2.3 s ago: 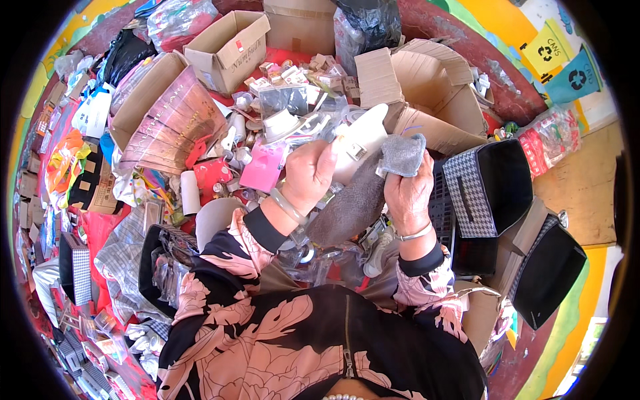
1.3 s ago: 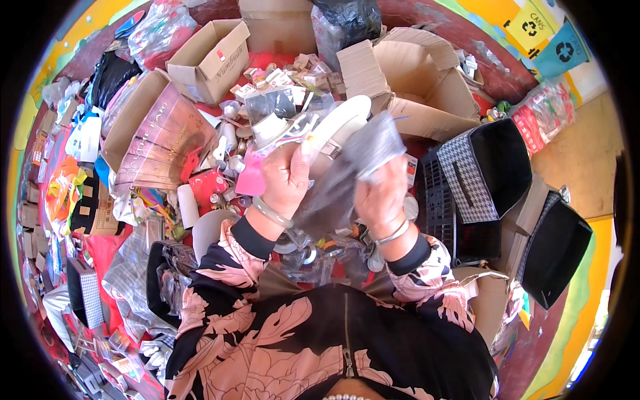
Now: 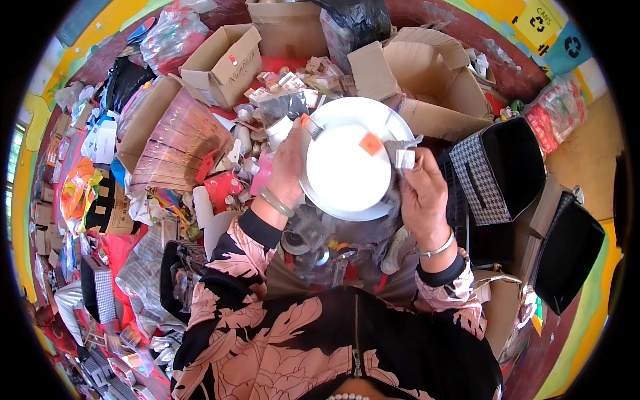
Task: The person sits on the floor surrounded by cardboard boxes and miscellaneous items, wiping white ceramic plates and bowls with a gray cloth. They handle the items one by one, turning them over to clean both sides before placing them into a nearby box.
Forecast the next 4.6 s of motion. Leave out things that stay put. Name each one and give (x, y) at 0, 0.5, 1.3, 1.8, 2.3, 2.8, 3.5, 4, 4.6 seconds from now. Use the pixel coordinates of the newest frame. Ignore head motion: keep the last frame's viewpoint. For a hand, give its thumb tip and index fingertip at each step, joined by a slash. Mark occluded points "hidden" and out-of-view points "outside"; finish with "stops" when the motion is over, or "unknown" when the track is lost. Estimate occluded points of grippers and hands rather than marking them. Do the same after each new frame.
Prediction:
white round recessed light fixture: (353, 160) (338, 139) (317, 121) (305, 120) (330, 135) (329, 131) (327, 133) (330, 127) (325, 131)
gray cloth: (394, 190) (401, 187) (404, 175) (402, 160) (338, 188) (355, 169) (370, 150) (349, 162) (381, 139)
left hand: (310, 132)/(312, 119) (284, 126)/(300, 119) (268, 124)/(284, 115) (258, 125)/(276, 113) (273, 129)/(302, 122) (271, 129)/(298, 119) (274, 130)/(294, 118) (274, 127)/(300, 119) (267, 115)/(290, 108)
right hand: (402, 167)/(397, 162) (423, 174)/(417, 165) (440, 144)/(423, 136) (421, 139)/(401, 135) (344, 164)/(373, 123) (367, 158)/(378, 115) (363, 167)/(364, 144) (336, 199)/(311, 182) (376, 175)/(365, 156)

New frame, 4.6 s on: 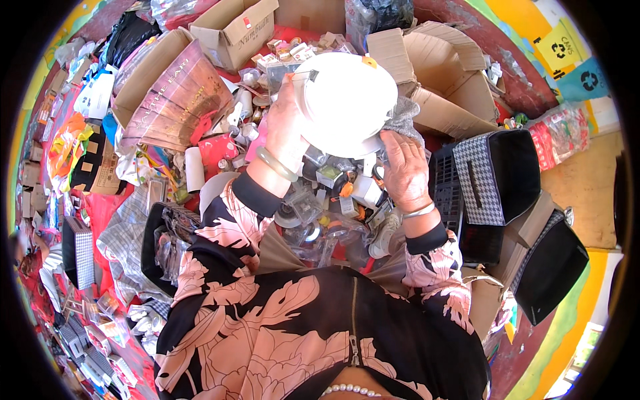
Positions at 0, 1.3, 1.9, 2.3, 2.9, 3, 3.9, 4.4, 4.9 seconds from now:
white round recessed light fixture: (346, 102) (343, 99) (354, 113) (358, 111) (362, 80) (365, 83) (335, 66) (364, 79) (359, 83)
gray cloth: (402, 120) (397, 162) (403, 141) (408, 149) (405, 124) (399, 134) (442, 144) (377, 154) (427, 123)
left hand: (288, 75)/(312, 73) (284, 72)/(303, 69) (301, 80)/(321, 78) (297, 76)/(328, 72) (331, 98)/(355, 93) (333, 100)/(355, 96) (295, 77)/(316, 69) (329, 96)/(345, 81) (327, 98)/(336, 78)
right hand: (390, 156)/(384, 134) (429, 154)/(429, 137) (398, 155)/(408, 123) (400, 159)/(411, 134) (389, 147)/(412, 112) (387, 150)/(407, 115) (461, 136)/(468, 126) (396, 135)/(393, 112) (453, 126)/(437, 106)

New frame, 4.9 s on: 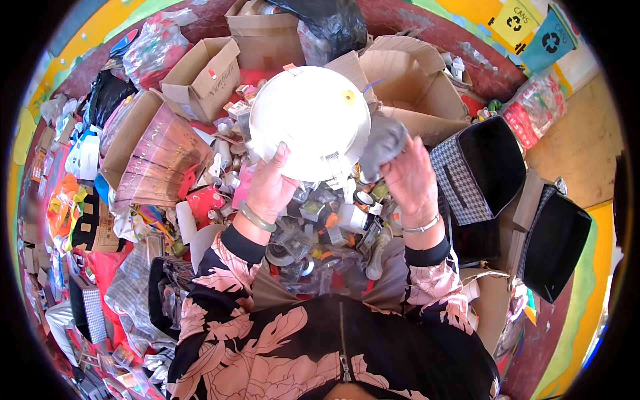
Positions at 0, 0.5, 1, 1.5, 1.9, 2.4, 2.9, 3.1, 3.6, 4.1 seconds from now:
white round recessed light fixture: (309, 123) (331, 134) (347, 202) (346, 174) (334, 157) (336, 183) (339, 235) (335, 227) (327, 189) (334, 196)
gray cloth: (382, 144) (390, 164) (404, 169) (403, 161) (399, 156) (385, 164) (348, 197) (347, 185) (383, 178) (390, 180)
left hand: (281, 145)/(289, 122) (305, 172)/(310, 140) (310, 219)/(326, 201) (285, 155)/(311, 148) (274, 138)/(292, 137) (297, 154)/(303, 147) (335, 201)/(338, 194) (327, 192)/(329, 187) (292, 155)/(295, 151) (292, 159)/(295, 174)
right hand: (407, 141)/(389, 125) (377, 162)/(378, 149) (405, 181)/(397, 155) (399, 168)/(395, 150) (396, 161)/(395, 149) (383, 178)/(380, 153) (361, 198)/(350, 174) (361, 191)/(351, 167) (381, 188)/(374, 171) (379, 188)/(376, 176)

